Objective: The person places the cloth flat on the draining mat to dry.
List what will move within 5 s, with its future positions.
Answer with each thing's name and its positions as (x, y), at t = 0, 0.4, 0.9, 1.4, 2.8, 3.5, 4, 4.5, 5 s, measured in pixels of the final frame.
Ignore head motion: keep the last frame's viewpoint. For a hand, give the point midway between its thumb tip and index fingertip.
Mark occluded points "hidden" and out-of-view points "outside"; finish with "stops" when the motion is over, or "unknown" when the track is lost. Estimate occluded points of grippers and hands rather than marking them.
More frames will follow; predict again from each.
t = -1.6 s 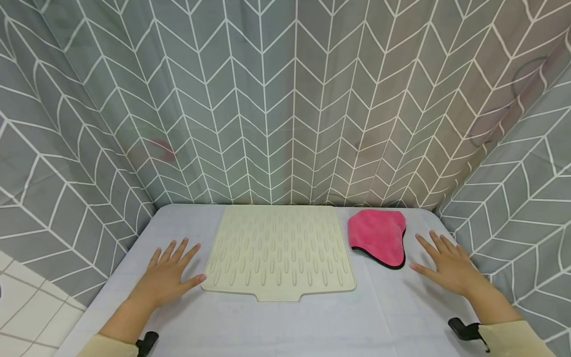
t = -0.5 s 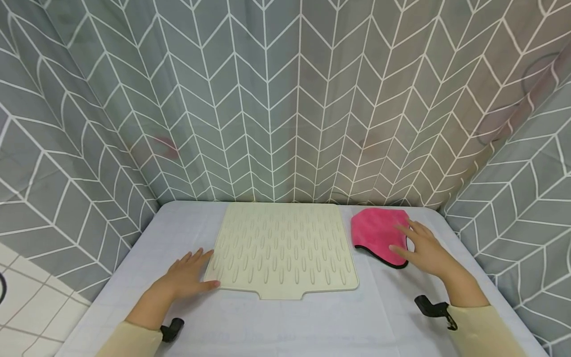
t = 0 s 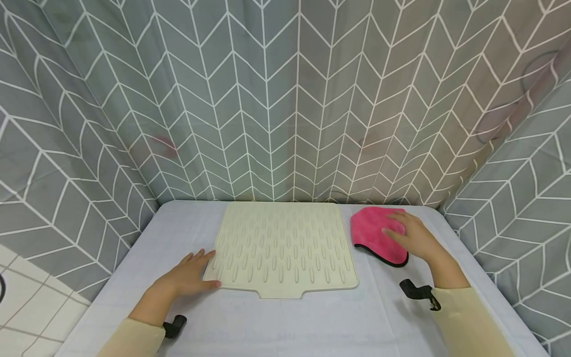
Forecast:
pink cloth with black trim: (379, 234) (379, 234) (378, 234) (377, 232) (384, 236) (382, 227) (372, 226) (344, 227) (320, 225)
right hand: (385, 225) (380, 213) (374, 207) (368, 211) (386, 207) (395, 198) (386, 194) (356, 198) (328, 196)

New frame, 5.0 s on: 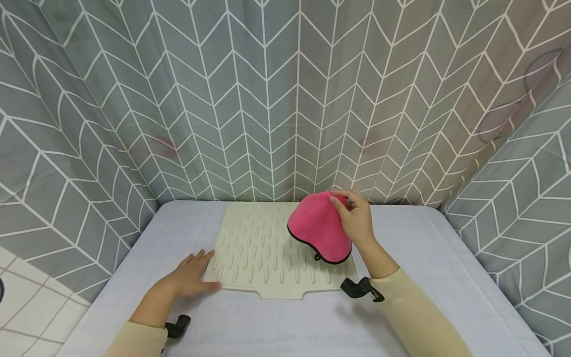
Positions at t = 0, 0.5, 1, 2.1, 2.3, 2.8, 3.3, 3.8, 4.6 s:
pink cloth with black trim: (321, 226) (302, 226) (288, 228) (279, 241) (280, 241) (281, 237) stops
right hand: (329, 196) (306, 195) (287, 199) (276, 222) (276, 222) (287, 213) (301, 214) (311, 220) (312, 235)

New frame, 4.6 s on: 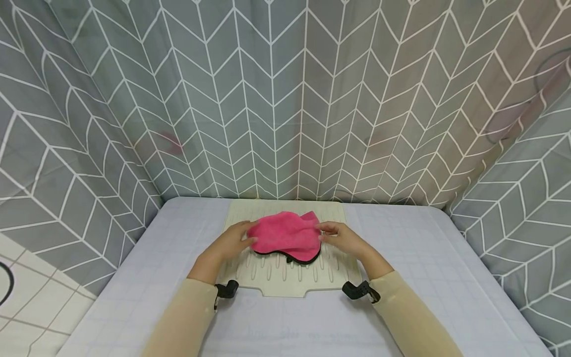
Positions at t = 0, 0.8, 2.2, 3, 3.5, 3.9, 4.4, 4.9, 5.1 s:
pink cloth with black trim: (285, 234) (283, 234) (295, 248) (296, 249) (296, 248) (293, 245) (290, 239) (290, 250) (290, 251)
left hand: (255, 232) (251, 234) (244, 259) (248, 262) (251, 252) (251, 247) (242, 245) (242, 259) (242, 260)
right hand: (316, 234) (311, 232) (340, 242) (335, 256) (335, 252) (336, 246) (336, 243) (336, 257) (336, 261)

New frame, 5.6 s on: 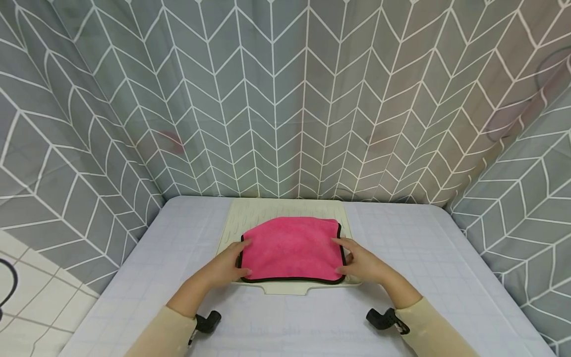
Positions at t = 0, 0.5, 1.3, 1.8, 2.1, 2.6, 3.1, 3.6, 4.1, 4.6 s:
pink cloth with black trim: (292, 250) (292, 250) (292, 246) (292, 251) (293, 250) (292, 250) (292, 247) (292, 246) (292, 246) (291, 238)
left hand: (248, 256) (246, 238) (240, 235) (242, 252) (245, 237) (248, 229) (245, 232) (248, 230) (250, 228) (247, 213)
right hand: (334, 257) (332, 231) (341, 229) (338, 246) (337, 233) (334, 222) (336, 224) (332, 225) (333, 223) (332, 206)

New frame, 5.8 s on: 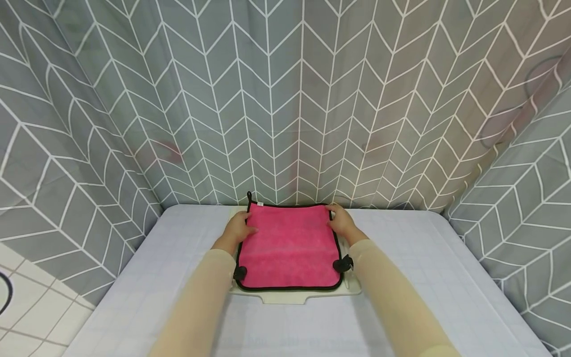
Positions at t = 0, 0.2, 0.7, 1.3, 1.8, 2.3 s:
left hand: (250, 223) (252, 223) (251, 223) (263, 222) (260, 223) (259, 240)
right hand: (326, 215) (323, 217) (318, 217) (305, 220) (316, 217) (311, 239)

